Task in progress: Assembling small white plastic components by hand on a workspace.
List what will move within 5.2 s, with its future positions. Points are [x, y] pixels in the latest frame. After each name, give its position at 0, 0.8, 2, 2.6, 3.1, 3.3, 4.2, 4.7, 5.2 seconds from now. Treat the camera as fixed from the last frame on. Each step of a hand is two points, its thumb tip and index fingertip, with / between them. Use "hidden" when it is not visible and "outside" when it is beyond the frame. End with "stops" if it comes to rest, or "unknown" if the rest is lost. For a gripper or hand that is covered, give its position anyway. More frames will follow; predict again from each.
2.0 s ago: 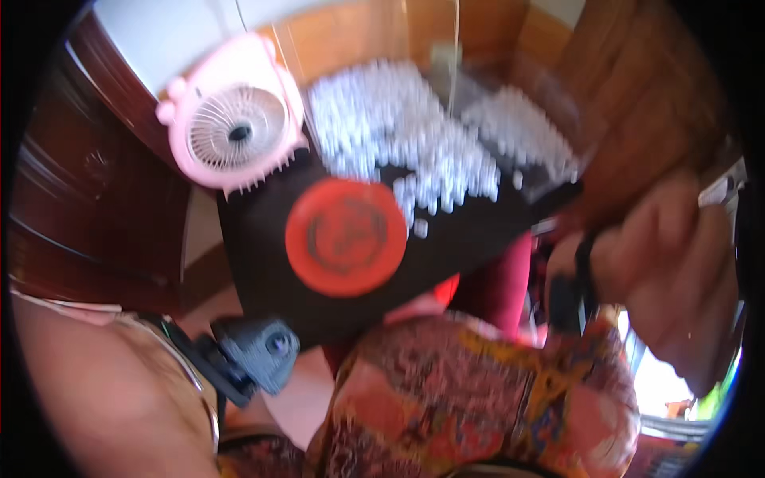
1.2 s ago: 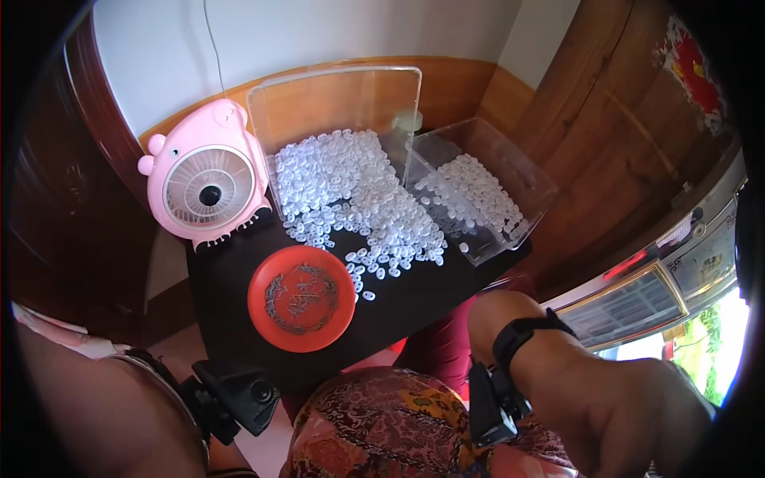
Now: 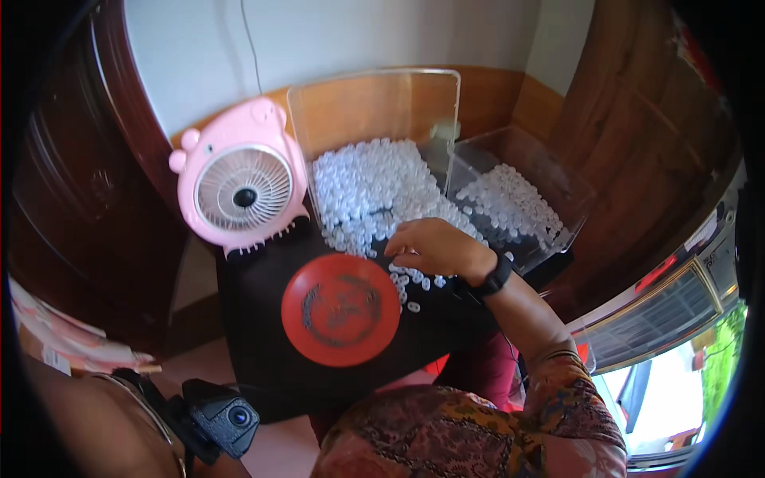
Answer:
white plastic two-hole piece: hidden hidden hidden [342, 249] [339, 255] [343, 259] [321, 247] [324, 250] [339, 259]
left hand: [163, 178]/[83, 162] [198, 333]/[225, 272] [300, 286]/[303, 270] [341, 250]/[351, 259] [336, 254]/[343, 268] [342, 260]/[348, 272] [319, 249]/[325, 256] [318, 251]/[324, 257] [335, 257]/[340, 267]
right hand: [398, 263]/[394, 254] [403, 250]/[408, 246] [390, 239]/[393, 233] [350, 249]/[348, 245] [354, 258]/[345, 250] [353, 265]/[349, 261] [359, 282]/[356, 276] [368, 269]/[369, 265] [357, 257]/[360, 267]

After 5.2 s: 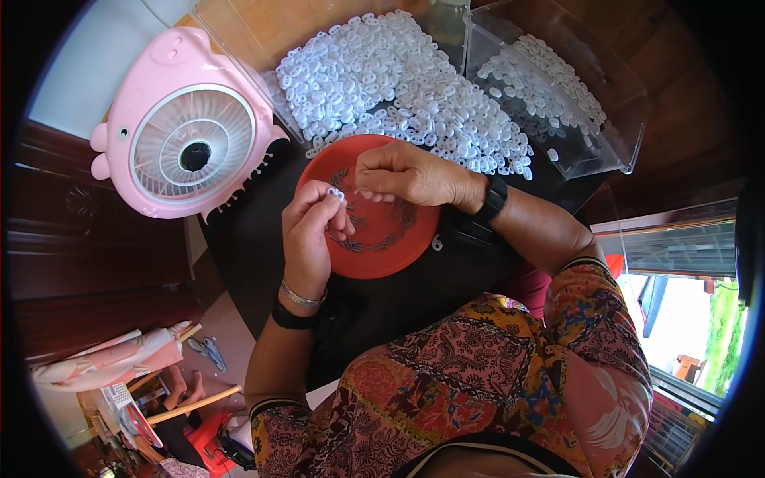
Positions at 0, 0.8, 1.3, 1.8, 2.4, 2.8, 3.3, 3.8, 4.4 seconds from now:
white plastic two-hole piece: [336, 194] [351, 204] [352, 203] [334, 192] [328, 192] [336, 196] [329, 195] [329, 196] [340, 196]
left hand: [330, 193]/[341, 204] [349, 207]/[351, 217] [351, 204]/[356, 213] [330, 193]/[339, 205] [323, 193]/[335, 201] [330, 198]/[349, 201] [319, 197]/[334, 202] [318, 196]/[333, 201] [335, 196]/[347, 204]
right hand: [361, 185]/[367, 196] [365, 197]/[366, 196] [368, 200]/[366, 195] [385, 136]/[386, 131] [391, 128]/[394, 126] [357, 182]/[348, 178] [360, 199]/[350, 188] [362, 211]/[346, 198] [358, 175]/[347, 177]

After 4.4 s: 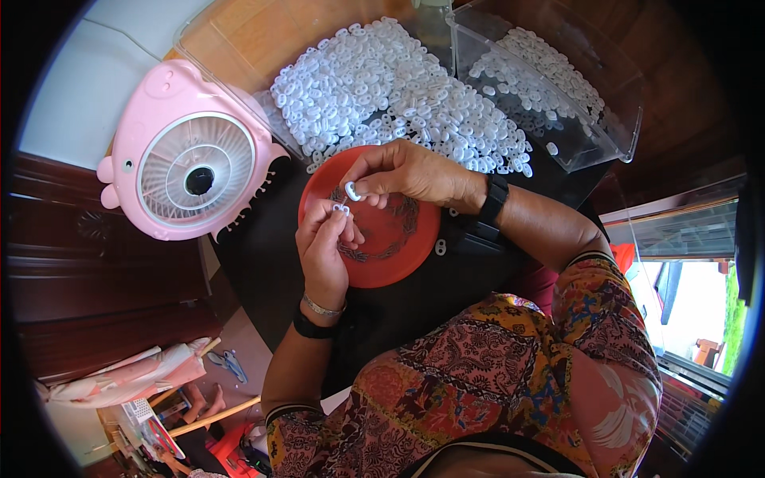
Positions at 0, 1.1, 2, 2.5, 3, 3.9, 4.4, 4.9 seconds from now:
white plastic two-hole piece: [341, 209] [354, 211] [351, 216] [351, 214] [352, 211] [365, 216] [372, 219] [372, 219]
white plastic oval shell: [351, 191] [351, 203] [351, 212] [352, 209] [353, 207] [344, 206] [341, 200] [338, 207]
left hand: [336, 210]/[348, 217] [348, 213]/[354, 227] [337, 210]/[357, 207] [339, 207]/[362, 207] [340, 212]/[361, 206] [338, 210]/[347, 207] [333, 202]/[338, 206] [336, 209]/[339, 217]
right hand: [356, 188]/[347, 190] [359, 203]/[347, 197] [365, 225]/[341, 208] [363, 225]/[347, 207] [364, 221]/[339, 201] [362, 213]/[330, 194] [362, 206]/[343, 194] [370, 158]/[366, 149]

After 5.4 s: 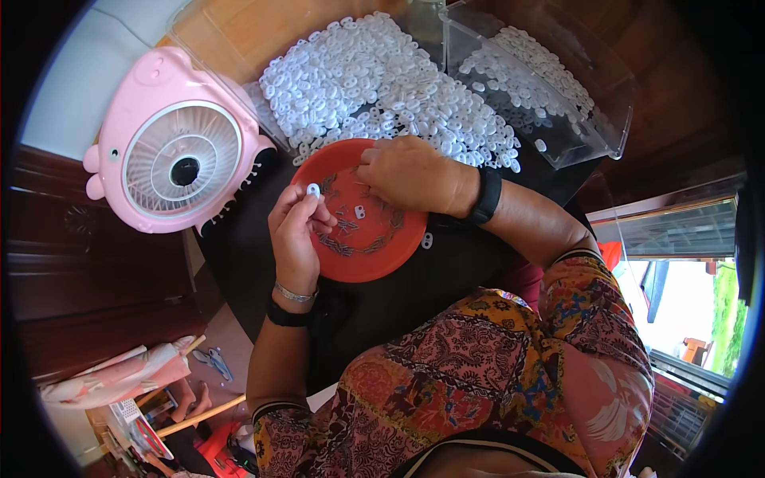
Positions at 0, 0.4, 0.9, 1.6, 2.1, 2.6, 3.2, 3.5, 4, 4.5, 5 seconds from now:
white plastic oval shell: [313, 190] [315, 194] [318, 194] [319, 193] [320, 193] [326, 195] [327, 198] [330, 198] [332, 202] [336, 207] [338, 208]
thin metal pin: hidden hidden hidden [336, 184] [335, 182] [340, 200] [337, 187] [338, 190] [340, 196] [343, 199] [345, 200]
left hand: [308, 195]/[318, 199] [308, 196]/[321, 201] [312, 197]/[325, 205] [313, 196]/[325, 205] [314, 195]/[328, 203] [319, 198]/[332, 204] [317, 198]/[332, 206] [323, 198]/[335, 207] [322, 201]/[334, 209] [324, 203]/[335, 218] [327, 206]/[335, 221]
right hand: [377, 188]/[377, 179] [379, 190]/[374, 183] [373, 194]/[368, 184] [358, 186]/[354, 178] [358, 179]/[351, 172] [355, 194]/[347, 191] [355, 182]/[347, 177] [354, 191]/[347, 186] [352, 192]/[344, 189] [351, 194]/[345, 196] [352, 198]/[348, 202]

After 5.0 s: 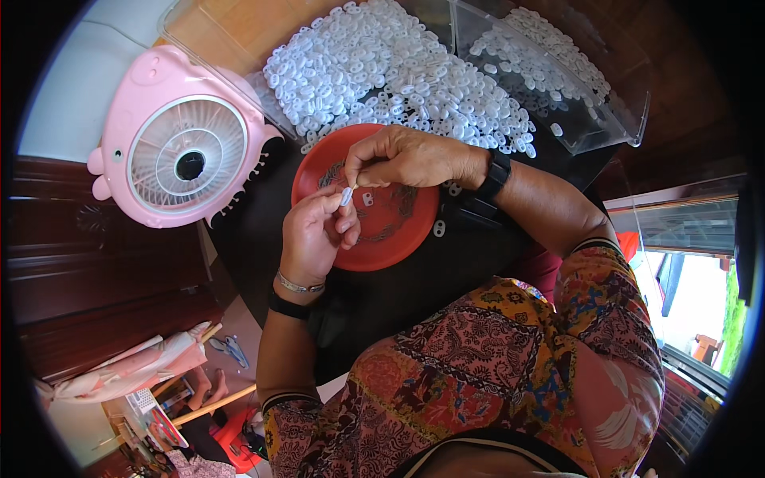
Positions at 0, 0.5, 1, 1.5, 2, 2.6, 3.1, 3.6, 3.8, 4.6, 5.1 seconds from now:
white plastic two-hole piece: [367, 198] [367, 198] [367, 198] [367, 198] [367, 198] hidden hidden hidden [354, 197] [319, 182] [295, 178]
white plastic oval shell: [347, 196] [345, 196] [341, 189] [337, 187] [334, 186] [337, 181] [344, 183] [357, 177] [363, 174] [383, 164] [383, 164]
left hand: [336, 194]/[344, 209] [333, 192]/[343, 201] [332, 187]/[342, 201] [328, 186]/[342, 199] [328, 185]/[335, 203] [328, 181]/[337, 201] [334, 188]/[343, 197] [350, 196]/[361, 201] [349, 197]/[361, 204] [317, 185]/[328, 194] [296, 181]/[306, 192]
right hand: [360, 185]/[357, 189] [359, 188]/[356, 194] [366, 183]/[361, 180] [366, 177]/[359, 174] [379, 113]/[373, 108] [378, 199]/[367, 188] [379, 208]/[370, 198] [364, 194]/[359, 189] [367, 173]/[360, 168] [400, 118]/[401, 116] [389, 125]/[387, 119]

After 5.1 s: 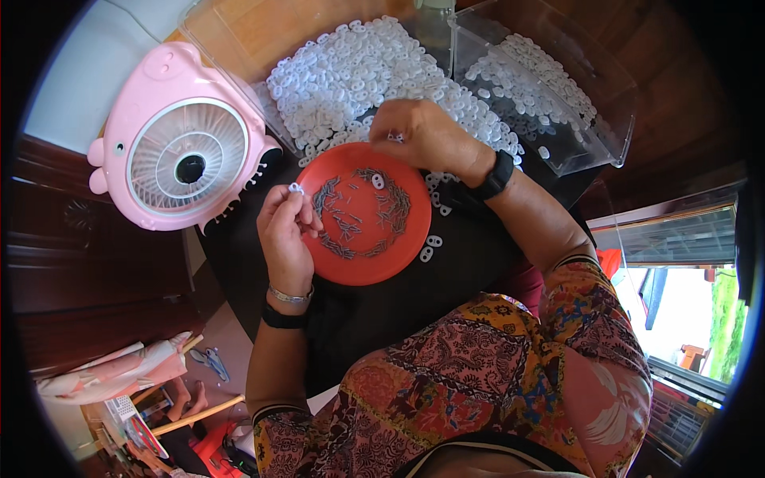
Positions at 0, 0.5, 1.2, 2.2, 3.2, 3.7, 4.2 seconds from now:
white plastic two-hole piece: [295, 189] [308, 189] [312, 191] [319, 192] [338, 201] stops
left hand: [295, 193]/[303, 204] [303, 192]/[311, 203] [311, 194]/[315, 206] [317, 196]/[322, 206] [337, 204]/[354, 213] stops
right hand: [387, 143]/[385, 138] [370, 212]/[355, 210] [379, 177]/[375, 171] [368, 185]/[367, 180] [347, 194]/[354, 200] stops

